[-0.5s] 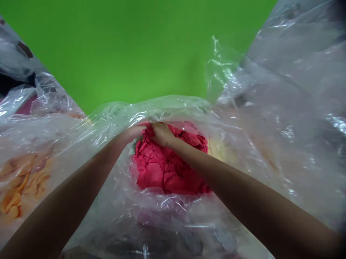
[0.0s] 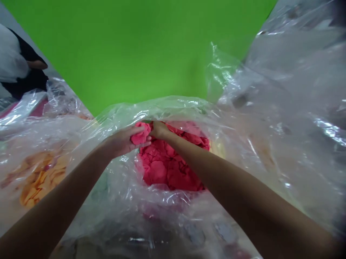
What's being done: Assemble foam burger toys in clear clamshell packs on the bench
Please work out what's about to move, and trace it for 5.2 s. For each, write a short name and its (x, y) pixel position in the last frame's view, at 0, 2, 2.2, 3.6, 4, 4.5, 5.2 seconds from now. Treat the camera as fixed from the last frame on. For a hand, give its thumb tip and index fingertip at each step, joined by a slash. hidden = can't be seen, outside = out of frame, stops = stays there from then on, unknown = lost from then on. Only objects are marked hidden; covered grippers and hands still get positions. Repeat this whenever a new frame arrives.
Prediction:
stack of red foam slices: (141, 134) hidden hidden outside outside outside outside
left hand: (145, 130)/(149, 128) outside outside unknown

